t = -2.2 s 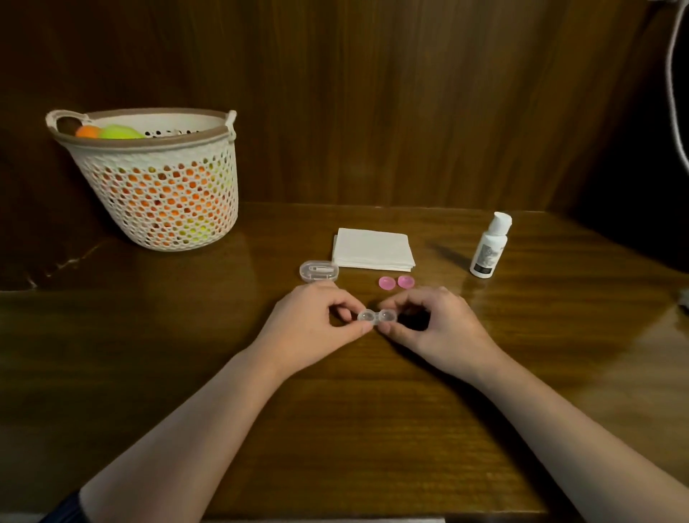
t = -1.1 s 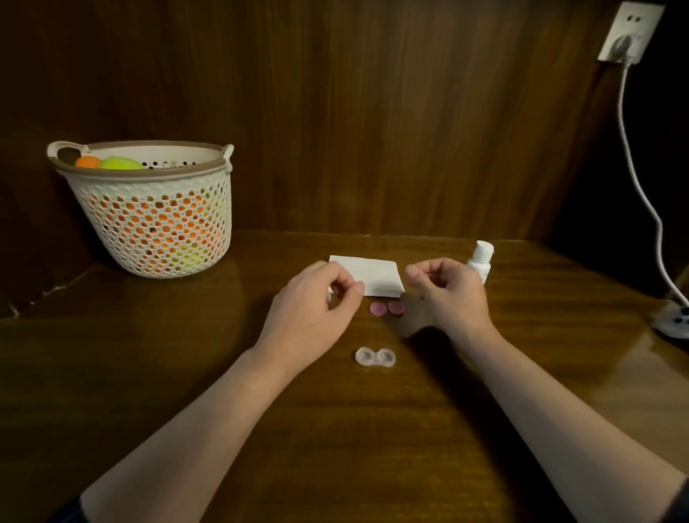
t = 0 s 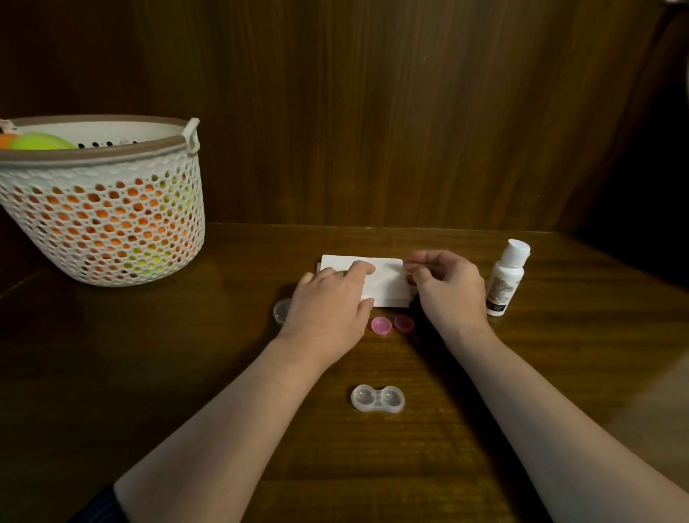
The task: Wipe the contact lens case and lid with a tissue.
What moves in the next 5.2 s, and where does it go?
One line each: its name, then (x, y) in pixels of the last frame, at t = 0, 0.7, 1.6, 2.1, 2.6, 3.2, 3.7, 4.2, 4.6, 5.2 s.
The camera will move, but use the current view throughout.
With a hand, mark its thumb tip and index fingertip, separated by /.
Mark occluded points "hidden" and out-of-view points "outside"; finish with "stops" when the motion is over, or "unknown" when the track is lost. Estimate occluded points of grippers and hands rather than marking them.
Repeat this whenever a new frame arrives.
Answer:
white tissue sheet: (375, 279) (388, 274) (389, 270) (374, 261) (377, 261) (370, 227) (377, 254) (379, 243) (384, 238) (382, 232)
left hand: (374, 292)/(373, 258) (387, 238)/(389, 278) (381, 254)/(372, 282) (360, 222)/(353, 253) (379, 224)/(378, 248) (352, 191)/(350, 203) (378, 251)/(375, 225) (376, 243)/(372, 242) (372, 247)/(371, 249) (377, 246)/(375, 250)
right hand: (417, 263)/(409, 257) (417, 254)/(421, 238) (422, 257)/(425, 237) (398, 271)/(414, 227) (392, 271)/(412, 237) (383, 222)/(386, 233) (398, 226)/(393, 238) (398, 225)/(391, 235) (406, 208)/(398, 218) (394, 213)/(386, 232)

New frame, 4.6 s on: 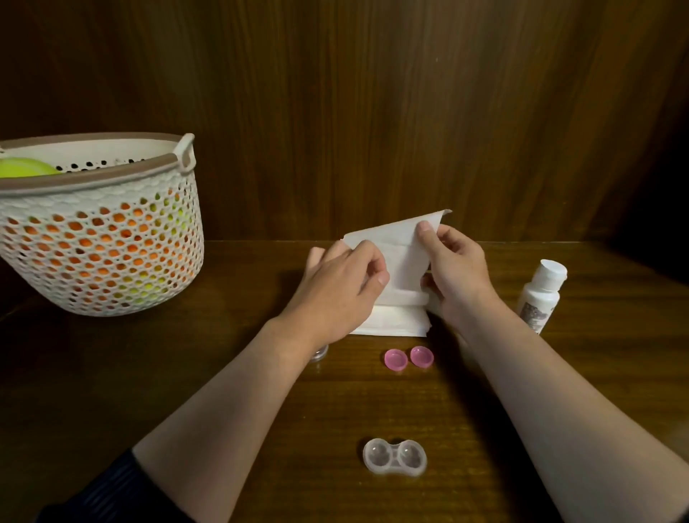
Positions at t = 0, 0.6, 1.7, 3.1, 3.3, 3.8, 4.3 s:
white tissue sheet: (396, 259) (394, 252) (427, 207) (418, 426) (440, 479) (471, 517) (544, 447)
left hand: (383, 268)/(381, 270) (388, 267)/(386, 271) (386, 275)/(385, 245) (327, 429)/(325, 229) (244, 372)/(378, 301) (424, 488)/(416, 411) (465, 389)/(468, 352)
right hand: (420, 223)/(412, 235) (407, 229)/(398, 250) (464, 197)/(458, 194) (492, 358)/(479, 349) (499, 376)/(486, 394) (505, 385)/(498, 416) (617, 339)/(592, 372)

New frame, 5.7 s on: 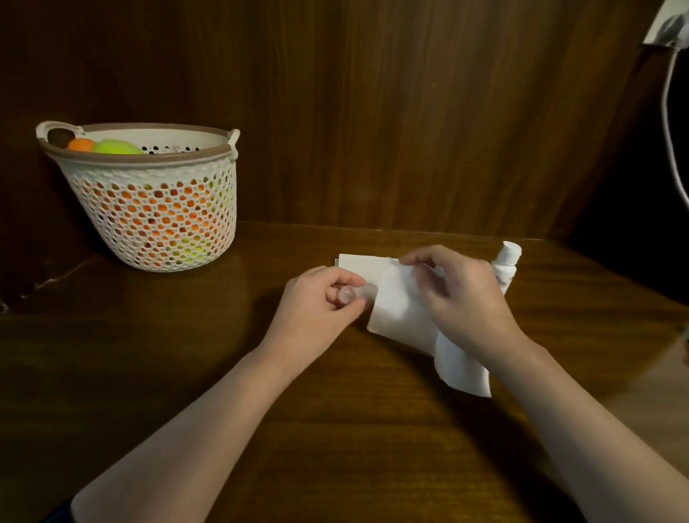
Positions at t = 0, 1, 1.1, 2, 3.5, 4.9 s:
clear contact lens case: (357, 293) (369, 299) (370, 298) (368, 298) (374, 303) (376, 298)
white tissue sheet: (418, 320) (418, 345) (417, 344) (413, 358) (411, 348) (408, 337)
left hand: (362, 295)/(362, 278) (372, 307)/(372, 280) (373, 306)/(372, 279) (374, 303)/(371, 276) (376, 317)/(379, 291) (378, 308)/(381, 284)
right hand: (416, 269)/(400, 256) (382, 296)/(390, 287) (382, 294)/(394, 292) (382, 306)/(380, 302) (384, 304)/(396, 298) (387, 292)/(392, 286)

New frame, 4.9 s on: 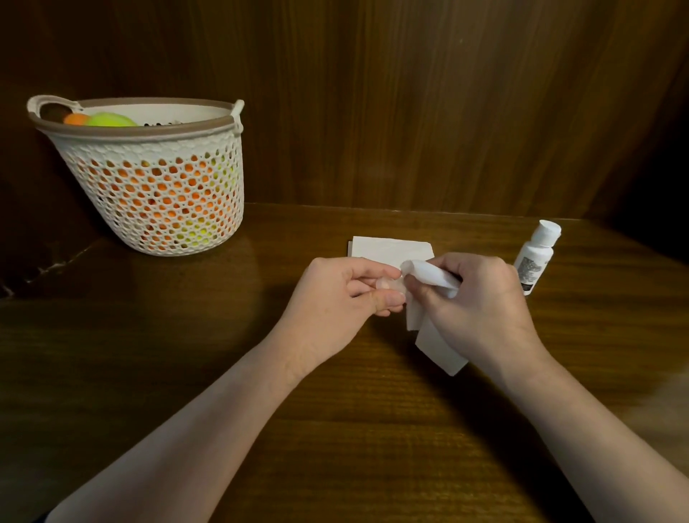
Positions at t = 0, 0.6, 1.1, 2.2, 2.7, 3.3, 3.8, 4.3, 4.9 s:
clear contact lens case: (393, 284) (391, 283) (390, 279) (364, 265) (383, 281) (388, 284) (397, 282) stops
white tissue sheet: (428, 327) (429, 324) (426, 320) (431, 310) (432, 312) (426, 323) (429, 329) (433, 324) (429, 330)
left hand: (394, 295)/(398, 269) (393, 294)/(396, 269) (391, 288)/(394, 266) (355, 254)/(364, 236) (370, 266)/(394, 276) (382, 265)/(399, 296) (392, 292)/(405, 265) (388, 288)/(406, 287) (387, 284)/(403, 268)
right hand: (405, 277)/(410, 270) (407, 281)/(409, 278) (407, 279)/(406, 277) (413, 259)/(418, 256) (408, 269)/(412, 257) (399, 272)/(402, 277) (399, 286)/(415, 272) (404, 279)/(423, 269) (403, 278)/(418, 293)

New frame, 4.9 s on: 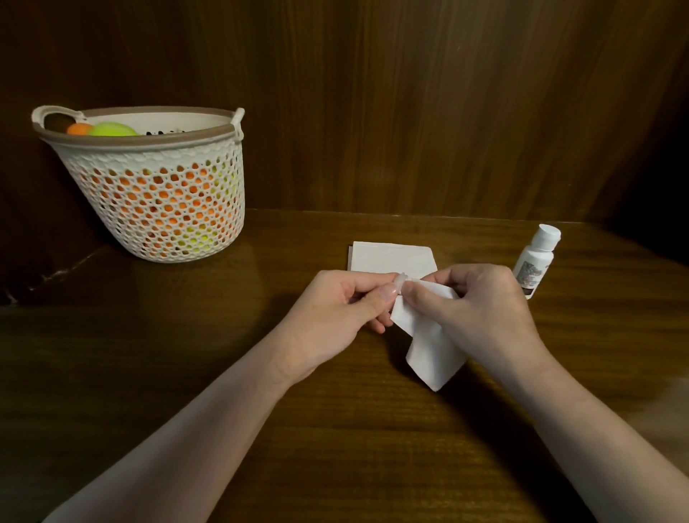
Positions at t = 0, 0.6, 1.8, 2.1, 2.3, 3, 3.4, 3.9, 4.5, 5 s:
clear contact lens case: (398, 287) (397, 282) (396, 288) (396, 281) (395, 279) (359, 267) (342, 277) (344, 282) (341, 276) (328, 271)
white tissue sheet: (430, 335) (426, 322) (433, 323) (428, 319) (428, 318) (431, 310) (420, 320) (417, 313) (417, 345) (418, 347)
left hand: (387, 289)/(402, 274) (381, 282)/(397, 276) (381, 283)/(401, 299) (378, 280)/(399, 292) (379, 276)/(399, 290) (365, 277)/(369, 251) (400, 302)/(367, 276) (378, 326)/(365, 286) (398, 288)/(363, 286) (367, 277)/(348, 275)
right hand: (402, 284)/(418, 298) (408, 277)/(414, 273) (412, 282)/(411, 276) (408, 273)/(418, 277) (405, 273)/(420, 281) (417, 259)/(406, 259) (408, 264)/(390, 287) (432, 234)/(416, 250) (398, 282)/(392, 280) (408, 269)/(395, 276)

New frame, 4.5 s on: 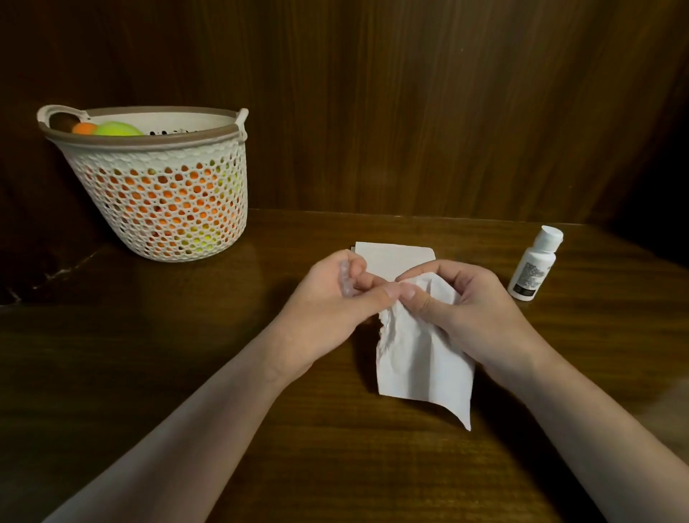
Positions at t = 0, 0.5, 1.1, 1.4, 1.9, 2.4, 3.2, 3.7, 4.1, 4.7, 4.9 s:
clear contact lens case: (344, 276) (332, 271) (349, 293) (368, 299) (384, 288) (392, 280) (385, 270) (387, 271) (398, 275) stops
white tissue sheet: (421, 345) (421, 347) (425, 354) (422, 357) (418, 359) (418, 351) (423, 341) (422, 344) (427, 342) stops
left hand: (402, 289)/(366, 286) (371, 277)/(352, 275) (350, 272)/(358, 273) (376, 282)/(387, 274) (386, 280)/(393, 266) (393, 284)/(406, 263) (385, 272)/(390, 250) (386, 268)/(400, 250) (391, 278)/(408, 252) (390, 277)/(410, 258) (395, 277)/(414, 256)
right hand: (401, 283)/(396, 280) (411, 270)/(398, 276) (417, 281)/(405, 278) (411, 290)/(401, 289) (389, 299)/(396, 290) (401, 288)/(414, 278) (397, 286)/(404, 261) (395, 288)/(398, 267) (397, 295)/(417, 267) (395, 283)/(403, 284) (398, 281)/(403, 282)

